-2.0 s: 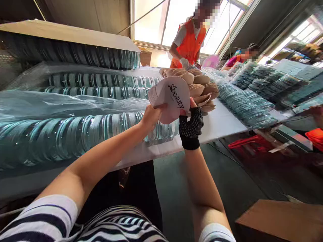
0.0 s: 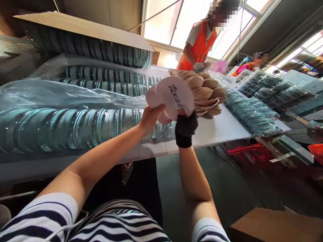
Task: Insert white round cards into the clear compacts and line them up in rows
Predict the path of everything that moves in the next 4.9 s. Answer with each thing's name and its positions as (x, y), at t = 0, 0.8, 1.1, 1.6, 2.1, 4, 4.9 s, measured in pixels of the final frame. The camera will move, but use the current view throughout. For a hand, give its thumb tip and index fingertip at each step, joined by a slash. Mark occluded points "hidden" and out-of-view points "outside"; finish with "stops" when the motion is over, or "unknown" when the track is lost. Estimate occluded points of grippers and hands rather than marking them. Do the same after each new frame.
stack of white round cards: (157, 99) (158, 96) (158, 97) (156, 97) (150, 101) hidden (139, 96)
white round card: (176, 97) (162, 130) hidden hidden hidden hidden hidden
left hand: (165, 105)/(164, 104) (155, 98)/(152, 94) (155, 99)/(153, 94) (157, 100)/(155, 96) (154, 106)/(152, 104) unknown
right hand: (185, 112)/(189, 108) (168, 130)/(169, 130) (160, 130)/(160, 132) (156, 130)/(154, 135) (161, 114)/(166, 101) (150, 124)/(151, 122) (148, 126)/(147, 126)

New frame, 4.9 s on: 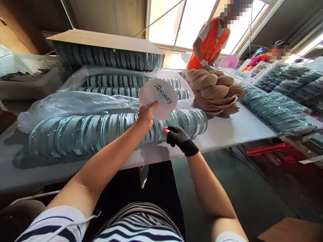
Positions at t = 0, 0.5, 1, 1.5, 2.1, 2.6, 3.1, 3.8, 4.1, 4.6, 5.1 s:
stack of white round cards: (157, 98) (154, 99) (152, 99) (141, 92) (145, 92) (147, 94) (144, 93) (124, 92) (127, 92) (119, 95) (119, 95)
white round card: (160, 97) (161, 97) (159, 98) (181, 116) (149, 128) hidden hidden hidden hidden hidden hidden
white round card: hidden hidden hidden (144, 90) (147, 91) (149, 92) (147, 91) (150, 145) (139, 136) (137, 125) hidden
left hand: (159, 101)/(155, 96) (158, 105)/(156, 103) (157, 106)/(154, 105) (143, 94)/(138, 89) (143, 95)/(140, 88) (145, 96)/(144, 90) (145, 96)/(143, 93) (124, 95)/(120, 90) (126, 95)/(122, 89) (119, 96)/(115, 89) (117, 97)/(113, 91)
right hand: (168, 127)/(165, 128) (167, 104)/(173, 92) (168, 103)/(178, 90) (187, 119)/(192, 114) (155, 129)/(156, 121) (150, 127)/(150, 129) (166, 110)/(171, 103) (158, 152)/(160, 137) (145, 140)/(143, 125) (138, 129)/(141, 123) (138, 130)/(140, 133)

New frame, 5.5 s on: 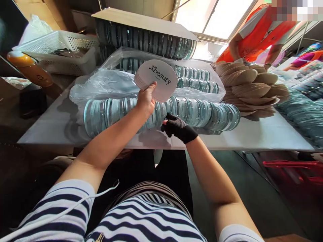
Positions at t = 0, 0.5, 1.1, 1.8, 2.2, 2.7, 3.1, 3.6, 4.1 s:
stack of white round cards: (156, 80) (161, 82) (145, 78) (142, 79) (141, 78) (138, 78) (140, 78) (140, 82) (125, 76)
white round card: (158, 79) (169, 80) (166, 124) (155, 114) hidden hidden hidden hidden hidden
white round card: hidden hidden (148, 77) (145, 78) (143, 77) (139, 76) (142, 77) (147, 81) (154, 129)
left hand: (156, 81)/(152, 76) (166, 87)/(162, 84) (145, 81)/(140, 74) (142, 79)/(137, 74) (141, 80)/(136, 74) (137, 78)/(134, 73) (141, 81)/(136, 74) (147, 87)/(141, 81) (126, 81)/(119, 71)
right hand: (162, 120)/(160, 121) (184, 90)/(190, 75) (174, 128)/(174, 122) (156, 116)/(156, 118) (152, 118)/(150, 111) (153, 112)/(155, 120) (153, 105)/(150, 114) (162, 92)/(165, 74) (164, 135)/(164, 125)

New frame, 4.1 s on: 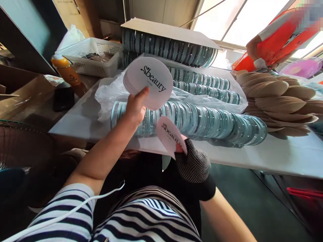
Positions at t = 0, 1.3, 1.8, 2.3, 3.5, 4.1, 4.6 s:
stack of white round cards: (148, 82) (146, 84) (152, 85) (137, 79) (128, 77) (132, 80) (94, 77)
white round card: (151, 81) (148, 83) (155, 84) (188, 77) hidden hidden hidden
white round card: hidden hidden hidden (142, 78) (130, 76) (135, 80) (165, 71)
left hand: (150, 87)/(144, 77) (143, 85)/(144, 82) (153, 91)/(148, 82) (142, 87)/(138, 77) (125, 82)/(125, 74) (134, 85)/(128, 75) (88, 83)/(82, 72)
right hand: (182, 143)/(181, 133) (158, 125)/(154, 121) (182, 98)/(183, 86) (186, 104)/(189, 94) (145, 127)/(142, 126) (159, 92)/(165, 73) (169, 93)/(173, 91)

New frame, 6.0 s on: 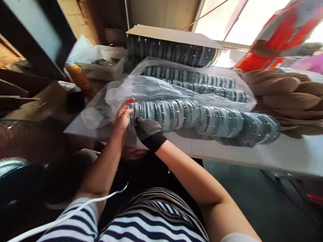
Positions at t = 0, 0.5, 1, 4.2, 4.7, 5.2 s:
row of clear compacts: (202, 120) (202, 120) (212, 121) hidden outside outside
left hand: (131, 109)/(133, 99) (130, 108)/(132, 98) (138, 121)/(129, 100) unknown
right hand: (137, 121)/(136, 123) (131, 129)/(126, 126) (220, 126)/(228, 112) unknown

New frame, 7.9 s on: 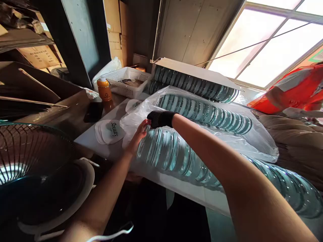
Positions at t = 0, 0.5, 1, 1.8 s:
row of clear compacts: (212, 165) (217, 177) (227, 183) (228, 178)
left hand: (145, 131)/(148, 120) (145, 131)/(150, 123) (148, 131)/(153, 122) (157, 138)/(159, 132)
right hand: (154, 127)/(152, 128) (145, 135)/(146, 133) (154, 159)/(152, 157) (160, 157)/(158, 155)

